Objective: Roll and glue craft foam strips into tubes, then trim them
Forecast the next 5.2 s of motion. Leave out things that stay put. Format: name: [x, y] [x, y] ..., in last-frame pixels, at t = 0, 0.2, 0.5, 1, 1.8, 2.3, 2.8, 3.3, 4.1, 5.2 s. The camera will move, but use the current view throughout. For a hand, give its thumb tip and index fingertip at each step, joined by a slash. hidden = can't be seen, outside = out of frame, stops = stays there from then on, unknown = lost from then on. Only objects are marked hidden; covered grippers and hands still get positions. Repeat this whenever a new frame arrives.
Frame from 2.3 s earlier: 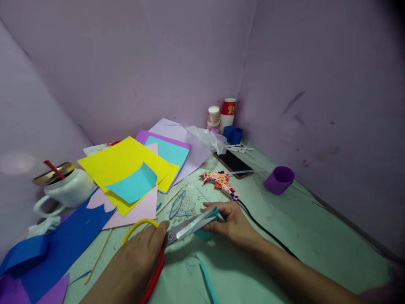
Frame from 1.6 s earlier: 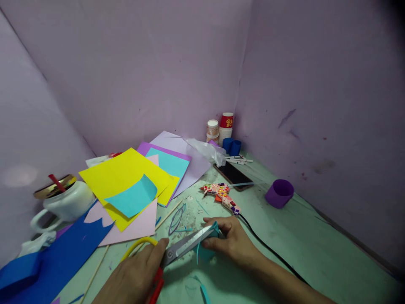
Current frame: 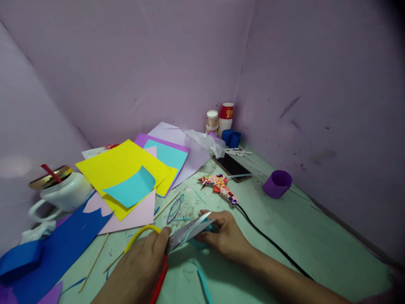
scissors with red and yellow handles: [171, 242] [171, 243] [171, 243] [171, 245] [134, 222] stops
turquoise foam tube: [204, 234] [204, 234] [204, 235] [203, 234] [193, 230] [194, 234] [194, 239] [193, 236] [192, 226] [195, 225]
right hand: [194, 235]/[191, 236] [195, 237]/[191, 236] [195, 238]/[191, 235] [195, 238]/[193, 238] [196, 235]/[193, 224] [195, 246]/[184, 221] [186, 279]/[184, 203] [191, 255]/[180, 218] [193, 249]/[192, 203] [193, 228]/[197, 221]

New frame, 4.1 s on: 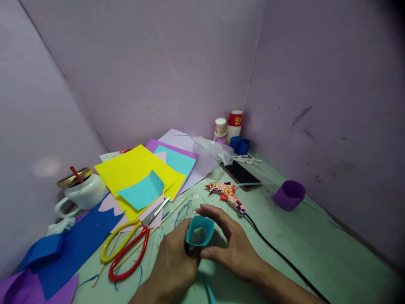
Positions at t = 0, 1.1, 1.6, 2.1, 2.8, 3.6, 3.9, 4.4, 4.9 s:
turquoise foam tube: [199, 232] [201, 231] [200, 232] [199, 236] [194, 232] [195, 235] [198, 230] [193, 217] [194, 226]
left hand: [201, 245]/[205, 229] [199, 233]/[196, 247] [199, 235]/[194, 249] [198, 235]/[194, 247] [196, 237]/[198, 225] [186, 227]/[189, 219] [193, 236]/[189, 232] [191, 224]/[188, 226] [192, 231]/[190, 241]
right hand: [200, 256]/[200, 209] [200, 235]/[203, 228] [202, 235]/[200, 228] [207, 224]/[205, 222] [207, 262]/[197, 224] [197, 258]/[191, 221] [194, 250]/[194, 216] [207, 222]/[204, 220] [202, 232]/[208, 242]

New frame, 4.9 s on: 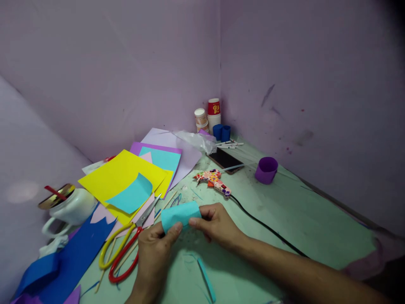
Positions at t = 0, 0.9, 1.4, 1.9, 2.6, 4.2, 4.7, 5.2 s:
turquoise foam tube: [181, 217] [173, 237] [183, 229] [192, 221] [201, 202] [233, 186] [212, 192] [193, 224]
left hand: [180, 222]/[180, 231] [189, 244]/[181, 210] unknown
right hand: [187, 221]/[195, 228] [191, 222]/[195, 223] [192, 218]/[188, 195] [184, 244]/[182, 206] [195, 218]/[197, 186] [225, 197]/[230, 177] [205, 195]/[210, 179] [192, 242]/[183, 210]

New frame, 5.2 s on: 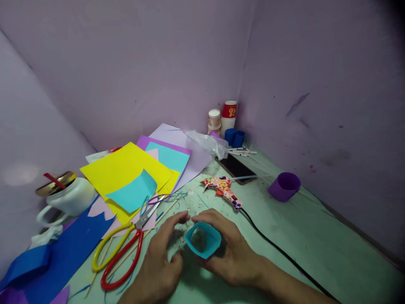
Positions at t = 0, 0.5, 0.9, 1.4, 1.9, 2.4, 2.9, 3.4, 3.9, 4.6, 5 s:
turquoise foam tube: [202, 240] [192, 238] [179, 230] [175, 224] [184, 228] [194, 247] [197, 278] [204, 300] [188, 273] [165, 221] [78, 210]
left hand: [179, 248]/[183, 216] [194, 253]/[188, 218] [184, 233]/[172, 206] [171, 224]/[176, 207] [184, 228]/[182, 220] [178, 253]/[185, 226] [190, 267]/[198, 259] [197, 299]/[198, 282] [186, 269]/[190, 261] [179, 240]/[171, 223] [100, 205]/[99, 203]
right hand: [199, 260]/[193, 223] [192, 275]/[185, 224] [194, 266]/[188, 216] [199, 231]/[195, 231] [207, 230]/[198, 229] [217, 234]/[205, 235] [205, 265]/[199, 263] [208, 292]/[199, 281] [212, 252]/[198, 255] [202, 238]/[200, 228] [158, 179]/[161, 183]

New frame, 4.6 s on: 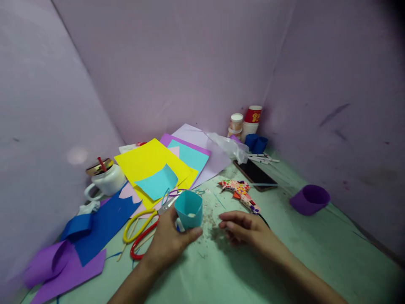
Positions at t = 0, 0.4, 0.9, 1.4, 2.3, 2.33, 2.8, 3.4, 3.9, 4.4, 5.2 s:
turquoise foam tube: [189, 210] [123, 188] [119, 188] [196, 217] [232, 244] [233, 247] [239, 252] [247, 251] [230, 225] [230, 218] [227, 216]
small turquoise foam sheet: [158, 183] [158, 183] [176, 155] [238, 243] [226, 246] stops
left hand: [203, 228]/[194, 213] [140, 187]/[136, 186] [137, 187]/[130, 185] [210, 237]/[200, 206] [249, 258]/[233, 237] [249, 259]/[233, 237] [248, 266]/[237, 243] [230, 267]/[239, 238] [230, 244]/[219, 214] [232, 232]/[224, 228] [222, 220]/[219, 230]
right hand: [223, 230]/[220, 223] [182, 174]/[184, 177] [191, 153]/[190, 154] [247, 239]/[247, 237] [259, 251]/[247, 238] [260, 251]/[248, 237] [266, 301]/[245, 219] [240, 263]/[233, 232] [239, 203]/[228, 203] [232, 225]/[233, 208] [236, 231]/[227, 217]

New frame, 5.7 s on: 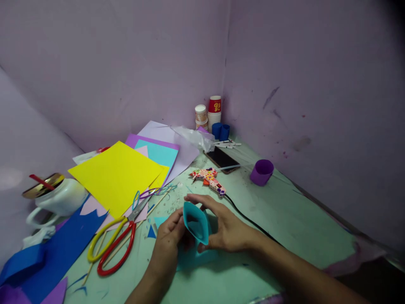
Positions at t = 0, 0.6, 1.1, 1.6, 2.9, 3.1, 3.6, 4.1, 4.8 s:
turquoise foam tube: [196, 224] [201, 204] [195, 211] [187, 212] [160, 202] [164, 202] [167, 205] [169, 204] [191, 218]
purple foam tube: [261, 172] [261, 172] [261, 172] [261, 172] [261, 172] [261, 172] [261, 163] [250, 157] [232, 147]
left hand: [193, 216]/[193, 208] [191, 215]/[189, 211] [198, 221]/[192, 211] [191, 215]/[187, 217] [167, 207]/[154, 215] [169, 208]/[159, 219] [169, 209]/[160, 220] [169, 208]/[164, 222] [195, 225]/[188, 221]
right hand: [197, 255]/[187, 200] [197, 218]/[196, 203] [193, 234]/[190, 214] [194, 227]/[188, 205] [230, 207]/[228, 206] [276, 185]/[283, 175] [254, 167]/[258, 154] unknown

